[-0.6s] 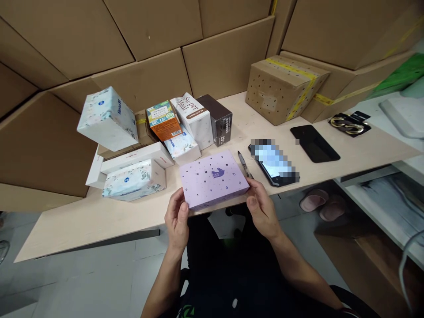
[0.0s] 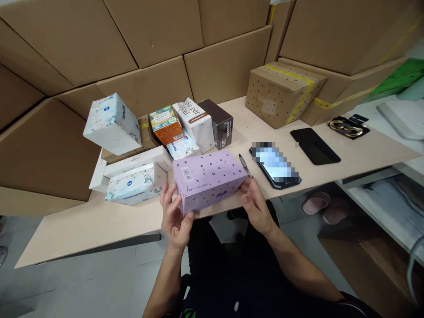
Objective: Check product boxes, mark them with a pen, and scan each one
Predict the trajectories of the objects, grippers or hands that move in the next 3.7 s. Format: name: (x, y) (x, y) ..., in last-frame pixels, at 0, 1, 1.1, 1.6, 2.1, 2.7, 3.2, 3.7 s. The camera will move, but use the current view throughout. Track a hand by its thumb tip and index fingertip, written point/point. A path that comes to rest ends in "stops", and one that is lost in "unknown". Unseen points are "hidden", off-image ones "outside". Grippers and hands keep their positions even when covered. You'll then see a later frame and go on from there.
purple patterned box: (210, 180) (196, 177) (204, 178) (212, 182) (207, 184) (207, 184) (202, 174) (202, 174)
gray and black pen: (244, 165) (246, 176) (253, 171) (269, 155) (248, 154) (247, 155) (238, 179) (232, 190)
left hand: (192, 211)/(182, 198) (204, 200)/(161, 175) (205, 204)/(169, 173) (213, 208)/(181, 172) (212, 207)/(180, 171) (212, 207)/(181, 171) (208, 196)/(172, 168) (208, 196)/(172, 169)
right hand: (241, 196)/(234, 181) (251, 173)/(241, 168) (250, 173)/(250, 164) (227, 156)/(231, 149) (213, 158)/(213, 166) (215, 158)/(215, 164) (244, 177)/(230, 169) (247, 174)/(242, 159)

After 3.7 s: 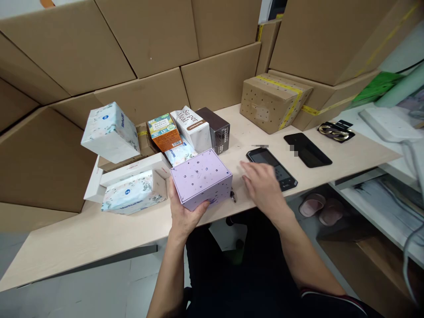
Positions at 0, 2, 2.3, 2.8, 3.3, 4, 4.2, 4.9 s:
purple patterned box: (202, 179) (184, 197) (184, 197) (184, 197) (184, 197) (202, 188) (201, 189) (247, 115)
rugged black handheld scanner: (273, 167) (234, 193) (232, 194) (228, 198) (246, 187) (260, 177) (264, 176) (264, 176)
left hand: (209, 202)/(172, 175) (203, 191)/(219, 195) (204, 192)/(220, 195) (202, 190)/(217, 186) (200, 235)/(213, 204) (201, 200)/(169, 172) (189, 199)/(166, 171) (234, 195)/(232, 184)
right hand: (246, 178)/(241, 163) (238, 222)/(265, 183) (237, 219)/(263, 184) unknown

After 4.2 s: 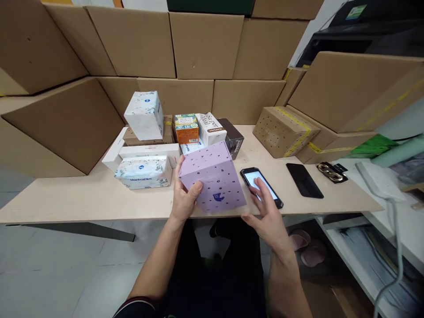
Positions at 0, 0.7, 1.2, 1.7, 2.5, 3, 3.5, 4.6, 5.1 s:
purple patterned box: (212, 178) (261, 134) (252, 138) stops
dotted cardboard box with yellow tape: (285, 132) (285, 132) (286, 124) (296, 120) (212, 177) (212, 185) (212, 192) (216, 183) (220, 182)
left hand: (201, 183)/(183, 157) (232, 197)/(233, 188) (238, 200)/(238, 194) (238, 200)/(238, 194) (127, 207)/(141, 191) (146, 207)/(159, 188) (144, 211)/(159, 195) (167, 209)/(164, 189) (164, 195)/(165, 179)
right hand: (241, 209)/(258, 178) (259, 144)/(278, 130) (284, 126)/(307, 115) (287, 134)/(308, 119) (236, 208)/(238, 172) (255, 193)/(244, 167) (249, 218)/(253, 186) (248, 211)/(252, 194) (256, 214)/(257, 191)

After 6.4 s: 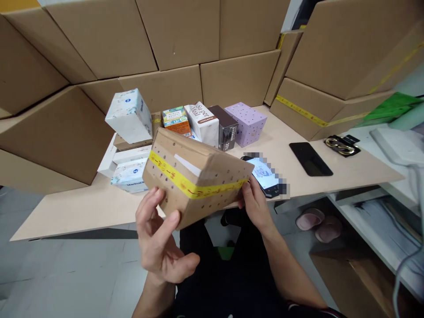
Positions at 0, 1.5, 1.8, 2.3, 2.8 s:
gray and black pen: hidden (351, 121) (291, 77) (255, 86) (259, 86)
dotted cardboard box with yellow tape: (197, 177) (203, 153) (200, 150) (194, 147) (195, 149)
left hand: (199, 251)/(185, 214) (216, 178)/(232, 160) (212, 174)/(225, 156) stops
right hand: (245, 182)/(240, 171) (344, 112)/(298, 112) (239, 93)/(234, 105) (219, 103)/(220, 118) (222, 103)/(221, 118)

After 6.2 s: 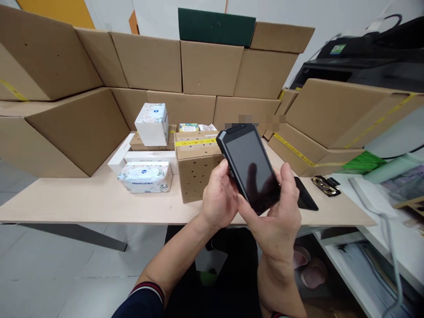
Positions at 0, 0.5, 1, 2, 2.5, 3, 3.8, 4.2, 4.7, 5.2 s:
purple patterned box: (236, 132) (236, 132) (236, 132) (236, 132) (236, 132) (236, 132) (236, 132) (254, 146) (227, 170) (202, 185)
rugged black handheld scanner: (249, 170) (247, 170) (251, 183) (255, 196) stops
dotted cardboard box with yellow tape: (198, 165) (198, 165) (198, 165) (212, 163) (235, 176) (332, 131) (289, 147) stops
left hand: (226, 159)/(246, 155) (223, 159)/(245, 155) (195, 197)/(200, 181) (192, 188)/(182, 169) (202, 202)/(203, 190) (216, 194)/(216, 181) (223, 200)/(227, 190) (222, 200)/(226, 193) (180, 192)/(176, 183) (170, 185)/(181, 174)

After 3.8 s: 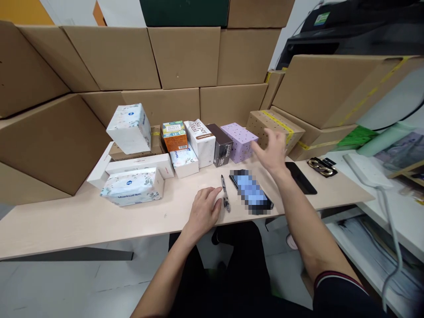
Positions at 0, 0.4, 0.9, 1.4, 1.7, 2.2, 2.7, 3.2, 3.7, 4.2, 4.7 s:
purple patterned box: (240, 142) (243, 140) (208, 176) (196, 187) (196, 186) (203, 190) (206, 189) (204, 188) (205, 191) stops
gray and black pen: (225, 193) (225, 193) (225, 193) (225, 193) (225, 193) (225, 193) (225, 193) hidden hidden hidden (235, 183)
left hand: (219, 200)/(222, 189) (218, 200)/(221, 193) (170, 201)/(165, 192) (158, 196)/(170, 181) (160, 201)/(166, 187) (164, 202)/(169, 203) (173, 199)/(171, 202) (181, 210)/(166, 197) (185, 213)/(171, 203) stops
right hand: (253, 143)/(265, 129) (244, 145)/(257, 132) (225, 191)/(230, 156) (225, 194)/(228, 169) (222, 194)/(220, 174) (223, 208)/(226, 192) (226, 207)/(228, 197) (228, 207)/(231, 195) (235, 206)/(231, 204) (229, 199)/(224, 198) (233, 202)/(225, 198)

